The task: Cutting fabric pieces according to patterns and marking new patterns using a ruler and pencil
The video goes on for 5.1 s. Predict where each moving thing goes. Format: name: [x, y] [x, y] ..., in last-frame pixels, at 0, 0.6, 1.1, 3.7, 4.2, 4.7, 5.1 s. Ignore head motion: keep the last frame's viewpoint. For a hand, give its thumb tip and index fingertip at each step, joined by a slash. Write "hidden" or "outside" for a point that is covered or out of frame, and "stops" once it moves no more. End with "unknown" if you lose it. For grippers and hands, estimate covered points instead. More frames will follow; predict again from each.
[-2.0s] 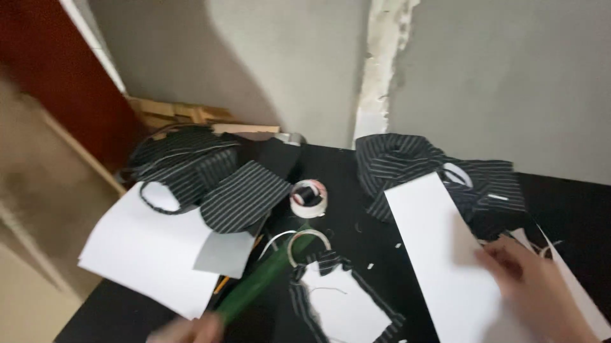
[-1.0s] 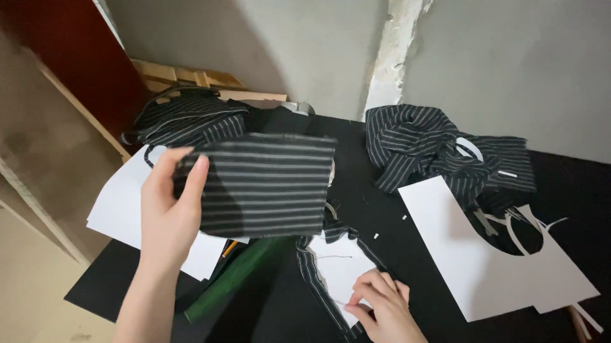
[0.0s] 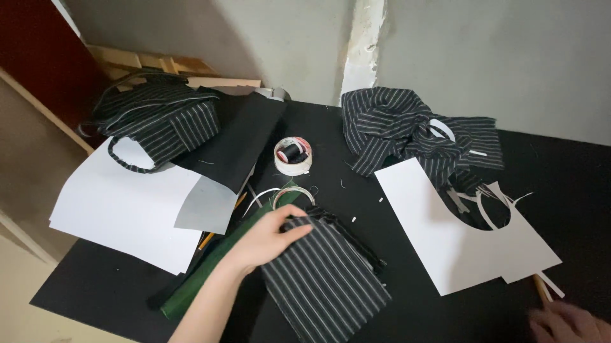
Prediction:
arched pinstriped fabric piece: [325, 281] [324, 269] [339, 272] hidden hidden hidden [386, 210]
pinstriped fabric panel with white backing: [361, 246] [361, 246] [361, 246] [361, 246] [361, 246] [327, 241] [368, 168]
left hand: [309, 225]/[311, 224] [288, 255]/[277, 254] [314, 269]/[302, 284] [287, 240]/[290, 235] [265, 232]/[260, 236] [295, 216]/[277, 219] [348, 180]/[334, 176]
right hand: [531, 326]/[524, 311] [344, 249]/[353, 241] [356, 255]/[356, 246] unknown

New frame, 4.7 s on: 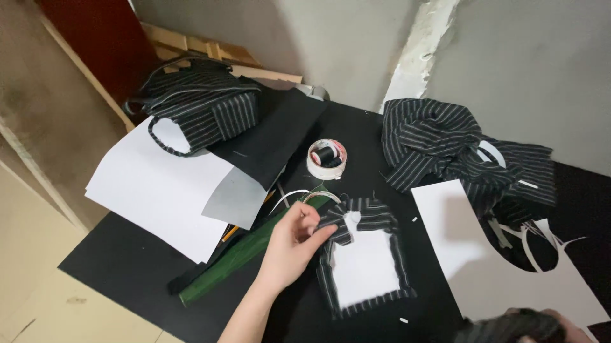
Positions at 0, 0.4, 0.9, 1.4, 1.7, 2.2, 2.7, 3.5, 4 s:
arched pinstriped fabric piece: hidden [438, 242] [442, 219] [447, 213] [518, 200] [520, 200] [499, 204] [471, 193] [385, 274]
pinstriped fabric panel with white backing: [365, 259] [432, 193] [493, 154] [538, 164] hidden hidden hidden hidden hidden
needle with black thread: hidden hidden hidden hidden [429, 193] [435, 189] [366, 158] hidden hidden
left hand: [334, 227]/[316, 228] [412, 204]/[396, 197] [467, 185]/[454, 158] [452, 191]/[444, 148] [444, 212]/[430, 193] [443, 199]/[438, 193] [363, 155]/[365, 167] [414, 192]/[413, 192] [350, 242]/[352, 248]

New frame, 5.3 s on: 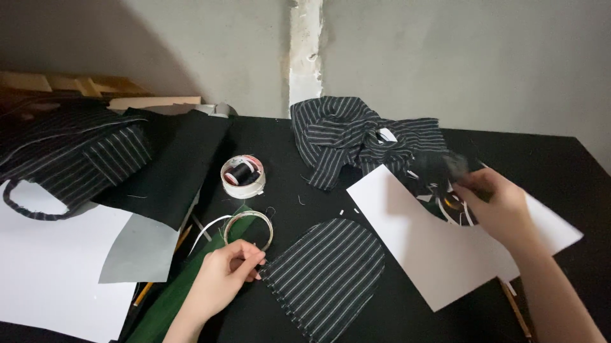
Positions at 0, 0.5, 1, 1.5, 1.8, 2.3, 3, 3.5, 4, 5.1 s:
scissors with amber handles: [453, 202] [475, 241] [479, 258] [464, 287] [466, 283] [420, 278] [351, 271] [322, 260] [314, 248] [348, 225]
left hand: [262, 254]/[259, 266] [262, 254]/[258, 265] [262, 257]/[257, 265] [264, 257]/[259, 266] [263, 256]/[258, 266] [256, 254]/[254, 262] [251, 256]/[252, 261] [253, 256]/[253, 260] [208, 236]/[215, 232] [200, 233]/[207, 217]
right hand: [460, 190]/[462, 186] [452, 234]/[449, 236] [489, 266]/[482, 262] [474, 307]/[480, 297] [488, 298]/[493, 303] unknown

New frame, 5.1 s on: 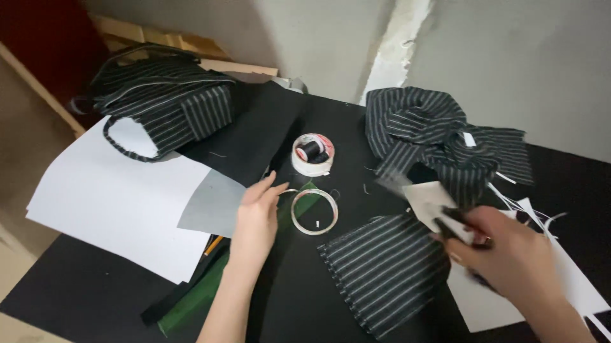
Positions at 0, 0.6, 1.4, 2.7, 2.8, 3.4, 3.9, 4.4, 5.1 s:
arched pinstriped fabric piece: [384, 272] [390, 274] [373, 259] [437, 253] [426, 250] [443, 226] [468, 217] [495, 204] [480, 213]
scissors with amber handles: [439, 221] [454, 242] [580, 241] outside stops
crumpled pinstriped shirt: [439, 141] [439, 141] [439, 141] [448, 147] [457, 145] [495, 141] stops
left hand: [275, 200]/[284, 185] [389, 256]/[357, 225] [380, 247]/[372, 228] [436, 231]/[418, 235] [424, 227]/[406, 233] [402, 213]/[373, 195] [403, 210]/[363, 192] [407, 211]/[366, 196] [388, 197]/[378, 195]
right hand: [447, 244]/[465, 231] [441, 256]/[477, 276] [561, 254]/[576, 256] [589, 215]/[601, 203] [575, 218]/[592, 202] [481, 234]/[485, 225] [516, 228]/[504, 219] [544, 231]/[544, 216] [536, 238]/[528, 214]

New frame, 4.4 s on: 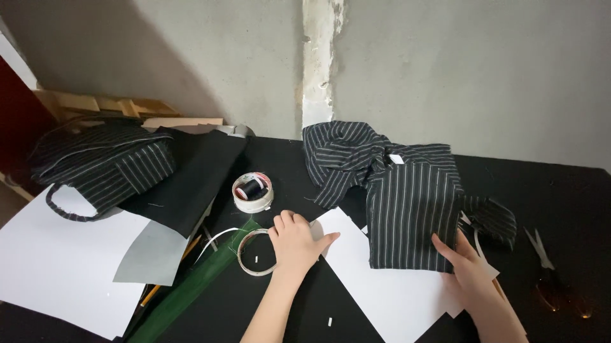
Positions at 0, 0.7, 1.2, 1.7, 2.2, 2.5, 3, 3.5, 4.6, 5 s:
white paper sheet with curved cutout: [401, 291] [401, 291] [401, 291] [395, 296] [334, 314] [327, 310] [318, 319] [324, 326] [296, 329] [296, 329]
arched pinstriped fabric piece: [412, 217] [403, 229] [401, 233] [416, 216] [361, 250] [354, 255] [343, 261] [339, 268] [316, 279] [328, 279]
pinstriped fabric panel with white backing: hidden hidden hidden hidden [362, 202] [364, 213] [367, 205] [363, 218] [343, 249] [352, 238]
left hand: [338, 235]/[300, 226] [311, 225]/[305, 224] [342, 242]/[301, 226] [329, 234]/[321, 231] [301, 250]/[303, 241] [305, 258]/[300, 230] [296, 256]/[293, 226] [274, 249]/[281, 224] [293, 266]/[295, 231] [288, 258]/[291, 224]
right hand: [434, 238]/[443, 224] [429, 246]/[430, 224] [429, 250]/[429, 228] [434, 247]/[436, 215] [370, 275]/[376, 249] [362, 279]/[361, 257] [345, 293]/[352, 269] [342, 299]/[347, 280] [332, 303]/[336, 287] [335, 309]/[337, 304]

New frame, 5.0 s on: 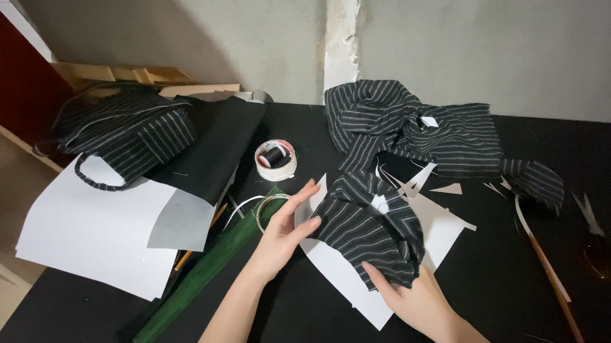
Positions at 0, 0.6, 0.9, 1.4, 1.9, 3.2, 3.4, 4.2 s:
arched pinstriped fabric piece: [361, 243] [356, 245] [355, 248] [350, 248] [350, 244] [346, 244] [346, 244] [355, 239]
pinstriped fabric panel with white backing: [384, 202] [375, 210] [375, 215] [374, 224] [365, 218] [364, 214] [364, 214] [374, 202]
long black fabric strip: [158, 307] [158, 307] [158, 307] [158, 307] [180, 262] [134, 104] [216, 118] [160, 192]
left hand: [320, 222]/[322, 187] [329, 228]/[326, 199] [323, 223]/[325, 204] [316, 217]/[324, 205] [200, 255]/[190, 242] [110, 110]/[113, 113] [169, 119]/[177, 92] [279, 226]/[281, 202]
right hand: [367, 272]/[368, 268] [364, 276]/[374, 255] [357, 287]/[375, 247] [353, 292]/[367, 246] [373, 275]/[376, 267] [364, 268]/[373, 246] [363, 270]/[372, 252] [364, 269]/[366, 254]

